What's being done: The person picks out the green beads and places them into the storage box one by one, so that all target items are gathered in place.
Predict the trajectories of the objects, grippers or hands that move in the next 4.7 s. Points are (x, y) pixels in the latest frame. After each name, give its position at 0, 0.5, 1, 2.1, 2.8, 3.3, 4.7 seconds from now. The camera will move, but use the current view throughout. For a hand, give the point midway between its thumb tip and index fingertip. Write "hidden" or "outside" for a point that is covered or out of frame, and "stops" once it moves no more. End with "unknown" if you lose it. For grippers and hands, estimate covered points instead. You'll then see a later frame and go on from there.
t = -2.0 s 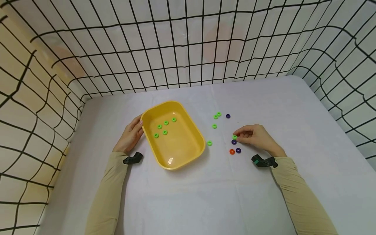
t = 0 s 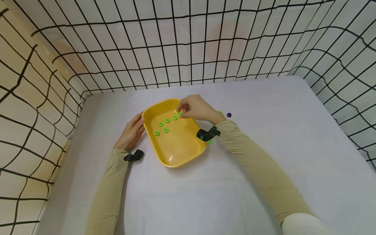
green ring bead: (179, 114) hidden hidden (172, 127) stops
green ring bead: (220, 113) (220, 113) (220, 113) (220, 113) (220, 113) (220, 112) (189, 105)
right hand: (182, 115) (172, 123) (175, 125) (206, 100) (223, 112) (223, 113) (192, 107)

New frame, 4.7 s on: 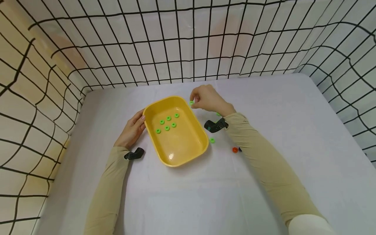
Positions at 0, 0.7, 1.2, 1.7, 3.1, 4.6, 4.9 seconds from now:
green ring bead: (192, 103) hidden hidden (181, 121) stops
green ring bead: (219, 114) (219, 114) (219, 114) (219, 114) (220, 114) (173, 114) (164, 132)
right hand: (195, 105) (179, 118) (179, 118) (198, 90) (221, 115) (175, 116) (167, 132)

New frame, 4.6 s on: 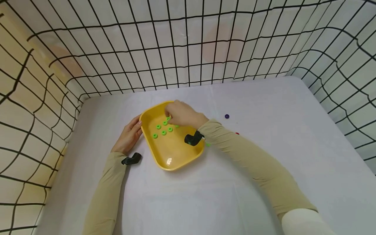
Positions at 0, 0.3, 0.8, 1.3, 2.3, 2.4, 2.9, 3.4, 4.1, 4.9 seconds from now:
green ring bead: (169, 118) (160, 136) (159, 143) stops
green ring bead: (213, 126) (213, 126) (213, 126) (213, 126) (213, 126) (213, 126) (213, 125) (200, 104) (165, 137) (167, 139)
right hand: (171, 120) (163, 136) (161, 143) (162, 137) (215, 127) (216, 127) (216, 127) (203, 108) (168, 138) (171, 139)

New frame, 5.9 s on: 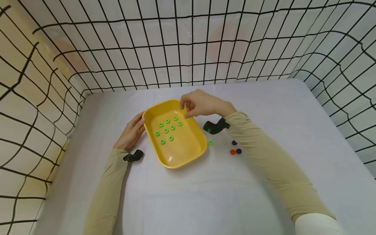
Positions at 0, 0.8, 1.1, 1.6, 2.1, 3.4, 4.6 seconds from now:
green ring bead: (210, 143) (210, 143) (210, 143) (211, 143) (212, 141) (177, 134) (178, 135)
right hand: (186, 115) (218, 141) (215, 143) (215, 144) (215, 143) (181, 133) (181, 125)

